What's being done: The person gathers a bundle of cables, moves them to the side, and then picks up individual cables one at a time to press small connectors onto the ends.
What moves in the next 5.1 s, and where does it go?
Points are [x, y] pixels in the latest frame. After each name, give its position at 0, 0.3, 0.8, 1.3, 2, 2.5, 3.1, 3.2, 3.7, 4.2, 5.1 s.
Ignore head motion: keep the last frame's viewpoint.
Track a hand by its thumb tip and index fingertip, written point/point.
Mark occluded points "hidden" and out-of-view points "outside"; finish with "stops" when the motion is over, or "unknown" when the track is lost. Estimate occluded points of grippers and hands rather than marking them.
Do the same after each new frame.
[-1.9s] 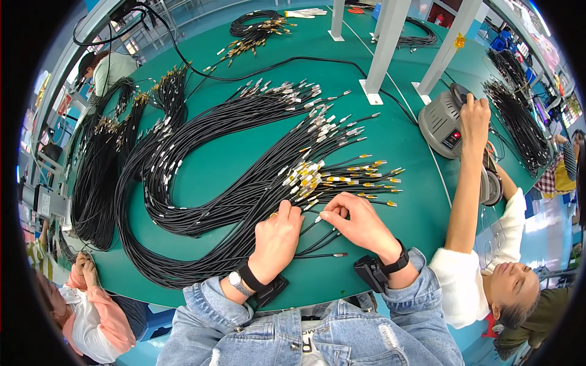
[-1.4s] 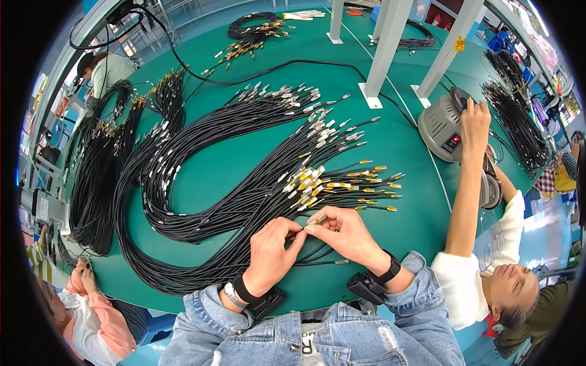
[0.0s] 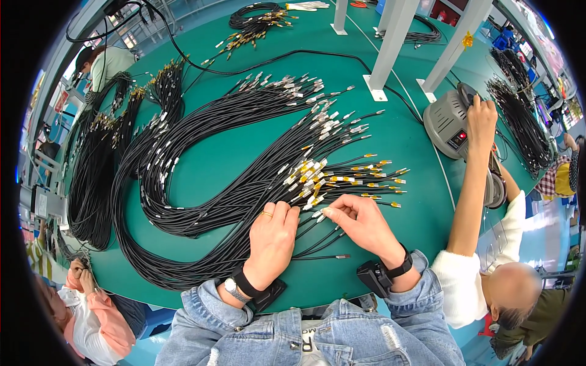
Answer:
black cable with metal connector: hidden [301, 212] [306, 221] [307, 224] [308, 227] [307, 224] [307, 230] [307, 230] [307, 231] [311, 225] hidden
left hand: [294, 222]/[295, 211] [295, 220]/[290, 216] [300, 227]/[295, 224] [298, 229]/[293, 227] [296, 232]/[291, 231] [307, 230]/[304, 225] [303, 233]/[305, 228] [304, 233]/[305, 229] [301, 235]/[302, 230] [308, 236]/[305, 224] [315, 226]/[314, 215]
right hand: [327, 212]/[331, 214] [324, 210]/[327, 210] [310, 220]/[311, 219] [312, 222]/[314, 225] [317, 224]/[318, 226] [311, 229]/[308, 225] [312, 229]/[308, 229] [312, 229]/[308, 229] [314, 228]/[309, 229] [327, 250]/[331, 245] [332, 202]/[323, 207]

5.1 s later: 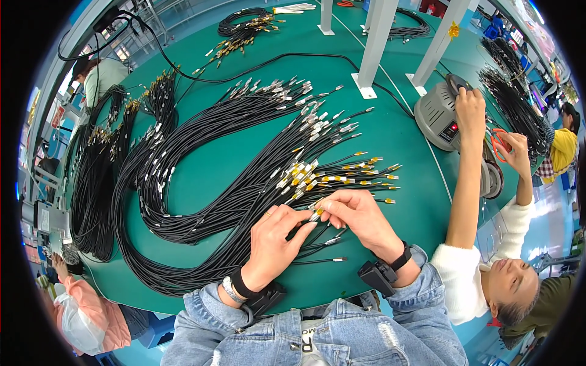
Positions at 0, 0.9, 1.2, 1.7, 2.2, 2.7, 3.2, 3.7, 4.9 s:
left hand: [309, 227]/[307, 216] [310, 222]/[307, 216] [308, 223]/[307, 217] [308, 222]/[307, 216] [309, 225]/[310, 216] [306, 223]/[304, 216] [304, 229]/[301, 224] [302, 226]/[300, 223] [297, 227]/[295, 220]
right hand: [324, 203]/[316, 208] [320, 205]/[314, 207] [320, 206]/[314, 208] [319, 209]/[316, 211] [319, 218]/[319, 218] [309, 220]/[308, 222] [313, 220]/[313, 225] [315, 220]/[310, 217] [335, 209]/[335, 206]

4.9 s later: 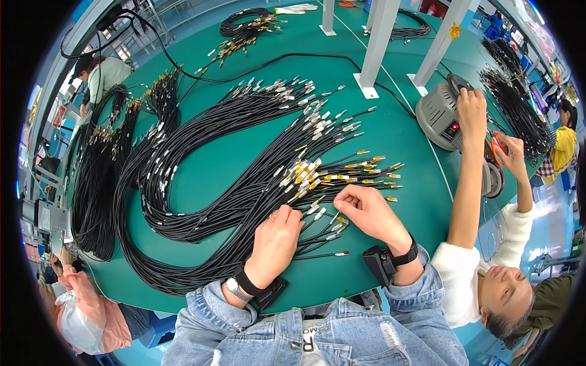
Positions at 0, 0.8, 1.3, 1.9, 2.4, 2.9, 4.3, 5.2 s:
left hand: [300, 225]/[298, 218] [310, 219]/[306, 216] [309, 225]/[305, 224] [309, 227]/[307, 222] [292, 212]/[292, 203] [289, 214]/[287, 214] [311, 218]/[311, 210] [311, 218]/[306, 216]
right hand: [338, 207]/[338, 205] [314, 213]/[312, 212] [317, 215]/[315, 216] [320, 216]/[318, 217] [326, 206]/[331, 205] [326, 203]/[329, 197] [320, 213]/[318, 200] [321, 210]/[325, 212]

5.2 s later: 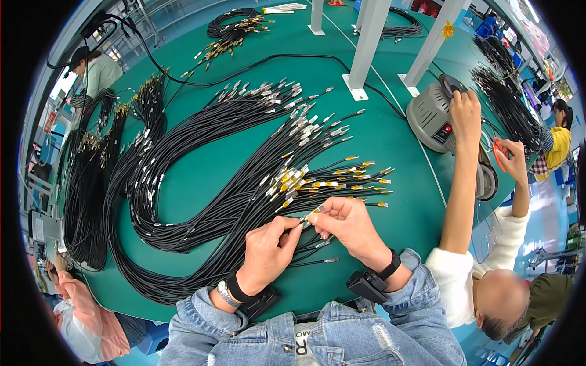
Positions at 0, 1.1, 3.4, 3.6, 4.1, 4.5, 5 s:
black cable with metal connector: hidden hidden hidden [276, 209] [282, 224] [284, 228] [284, 229]
left hand: [300, 227]/[294, 225] [299, 231]/[294, 231] [274, 220]/[274, 213] [271, 217]/[269, 215] [279, 231]/[274, 226] stops
right hand: [309, 218]/[314, 220] [306, 224]/[305, 222] [320, 222]/[323, 219] [323, 205]/[325, 199] [285, 230]/[282, 221] [287, 232]/[285, 224] [291, 234]/[288, 225]

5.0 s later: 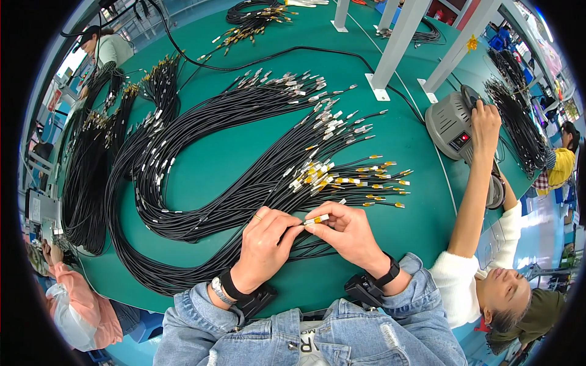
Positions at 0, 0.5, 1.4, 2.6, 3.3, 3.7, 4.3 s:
black cable with metal connector: [303, 223] [303, 223] [306, 224] [316, 232] hidden hidden hidden
black cable with metal connector: hidden hidden hidden hidden [310, 200] [317, 214] [318, 216]
left hand: [299, 228]/[294, 224] [299, 228]/[294, 226] [301, 230]/[296, 228] [299, 225]/[298, 215] [298, 215]/[301, 202] [312, 219]/[311, 214] [311, 221]/[310, 216]
right hand: [310, 228]/[306, 220] [311, 228]/[307, 219] [311, 226]/[310, 220] [327, 229]/[327, 226] [328, 195]/[326, 185] [324, 218]/[322, 208] [325, 218]/[322, 211]

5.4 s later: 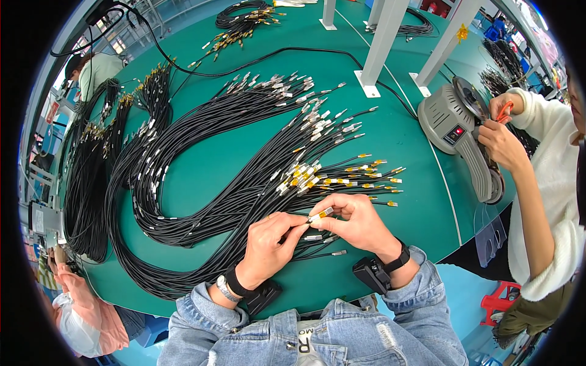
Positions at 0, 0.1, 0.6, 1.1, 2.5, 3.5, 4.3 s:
black cable with metal connector: hidden hidden hidden hidden hidden [300, 194] [306, 215]
left hand: [305, 227]/[302, 221] [305, 227]/[302, 221] [304, 226]/[301, 222] [304, 227]/[301, 223] [287, 209]/[288, 201] [290, 211]/[291, 193] [302, 220]/[298, 216]

